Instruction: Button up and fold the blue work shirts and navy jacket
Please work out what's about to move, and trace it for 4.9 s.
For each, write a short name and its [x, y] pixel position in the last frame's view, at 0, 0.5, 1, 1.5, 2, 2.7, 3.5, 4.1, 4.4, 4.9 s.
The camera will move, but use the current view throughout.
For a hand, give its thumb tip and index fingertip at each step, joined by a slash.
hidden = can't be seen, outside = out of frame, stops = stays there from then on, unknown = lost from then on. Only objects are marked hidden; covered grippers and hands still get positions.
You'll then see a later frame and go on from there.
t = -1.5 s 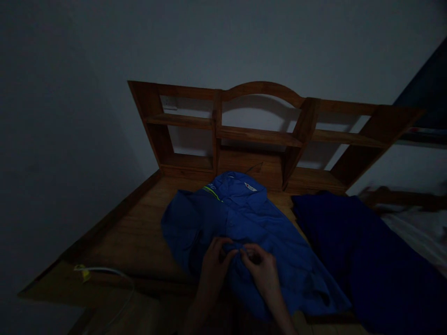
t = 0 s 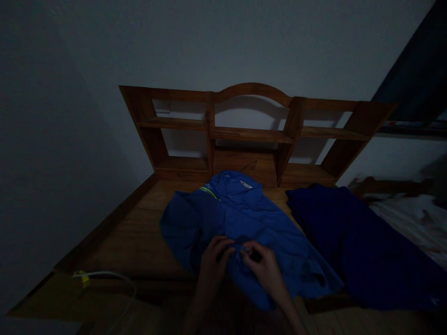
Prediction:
light blue work shirt: [241, 231] [241, 230] [241, 234] [241, 235] [241, 241] [242, 239] [244, 240] stops
left hand: [232, 248]/[235, 243] [231, 252]/[234, 239] [226, 253]/[227, 248] [227, 224]/[228, 223] [223, 227]/[228, 223] [223, 227]/[224, 227] [224, 230]/[220, 227] stops
right hand: [243, 252]/[241, 250] [240, 247]/[240, 248] [268, 242]/[268, 245] [239, 272]/[234, 270] [234, 217]/[231, 217] [226, 224]/[224, 223] [230, 226]/[229, 226] [228, 231]/[230, 228] [226, 233]/[229, 226] [226, 234]/[227, 218]

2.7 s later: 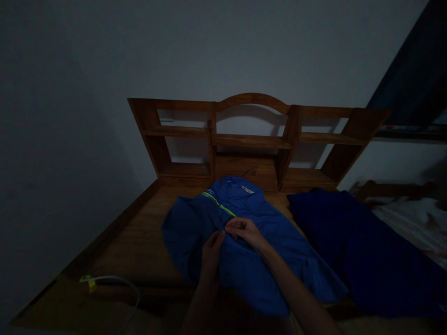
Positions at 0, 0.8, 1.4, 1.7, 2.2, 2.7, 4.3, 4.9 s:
light blue work shirt: [244, 244] [246, 245] [245, 245] [246, 246] [246, 248] [245, 248] [242, 245] [268, 239]
left hand: [225, 232]/[226, 232] [227, 235]/[223, 232] [224, 236]/[223, 231] [225, 237]/[225, 231] [226, 237]/[226, 232] [227, 237]/[226, 232] [201, 241]/[207, 238] [205, 225]/[204, 220]
right hand: [228, 229]/[226, 228] [232, 231]/[231, 231] [230, 236]/[232, 233] [229, 238]/[231, 231] [229, 239]/[229, 223] [228, 237]/[231, 231] [265, 204]/[271, 202] [352, 193]/[360, 184]

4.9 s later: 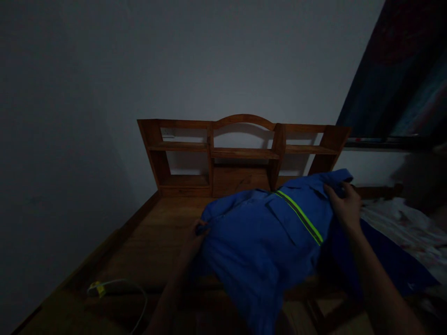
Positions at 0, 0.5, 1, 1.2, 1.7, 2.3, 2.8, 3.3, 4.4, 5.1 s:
light blue work shirt: [264, 237] [264, 261] [265, 254] [265, 251] [265, 250] [263, 252] [262, 253] [263, 251] [266, 247] [266, 248]
left hand: [208, 230]/[206, 225] [241, 231]/[236, 226] [241, 236]/[241, 230] [244, 232]/[244, 230] [243, 229]/[243, 230] [243, 229]/[245, 229] [244, 230]/[242, 227] [251, 229]/[253, 223] [267, 225]/[267, 226] [264, 223]/[265, 222]
right hand: [327, 192]/[333, 185] [265, 223]/[260, 211] [246, 233]/[245, 230] [248, 228]/[246, 227] [250, 230]/[248, 229] [251, 231]/[248, 229] [249, 228]/[247, 225] [266, 222]/[264, 225] [272, 224]/[270, 222] [267, 224]/[268, 222]

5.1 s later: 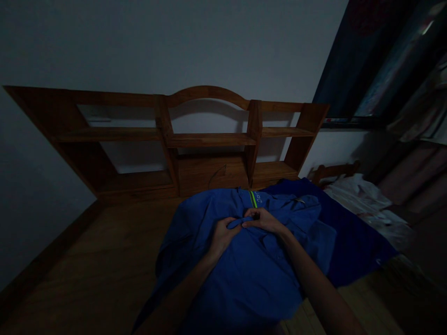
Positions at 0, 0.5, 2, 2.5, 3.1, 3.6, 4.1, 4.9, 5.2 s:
light blue work shirt: [244, 256] [245, 257] [237, 245] stops
left hand: [242, 224]/[242, 222] [246, 224]/[245, 227] [249, 211]/[245, 209] [252, 208]/[249, 206] [253, 208]/[254, 208] [253, 210]/[254, 209] [253, 214]/[252, 210] [253, 210]/[251, 206] [250, 208]/[249, 204]
right hand: [245, 226]/[246, 222] [246, 221]/[245, 220] [263, 203]/[262, 202] [259, 209]/[259, 203] [261, 210]/[257, 205] [262, 210]/[259, 207] [258, 214]/[257, 210] [260, 209]/[258, 210] [261, 208]/[258, 207]

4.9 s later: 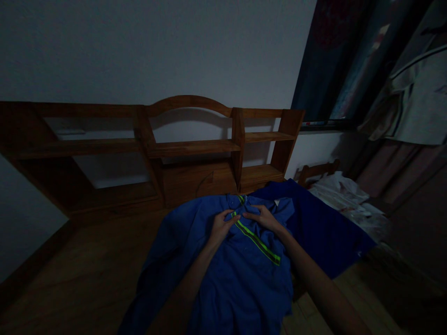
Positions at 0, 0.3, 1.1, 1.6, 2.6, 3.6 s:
light blue work shirt: [227, 258] [227, 257] [227, 257] [227, 257] [228, 257] [224, 269]
left hand: [240, 216]/[238, 212] [237, 214]/[236, 210] [232, 218]/[237, 219] [238, 217]/[239, 216] [247, 224]/[249, 220] [227, 248]/[218, 227]
right hand: [247, 215]/[245, 215] [248, 214]/[245, 212] [245, 220]/[242, 224] [247, 223]/[247, 198] [250, 207]/[250, 204] [260, 233]/[253, 229]

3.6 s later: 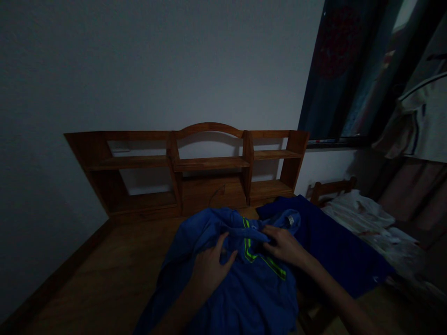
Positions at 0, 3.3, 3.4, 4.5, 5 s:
light blue work shirt: [230, 270] [105, 285] stops
navy jacket with reflective stripes: [339, 244] [293, 262] [282, 279] [279, 163] [267, 206]
right hand: [264, 242]/[259, 238] [270, 219]/[264, 219] [264, 247]/[258, 241] outside/[422, 67] unknown

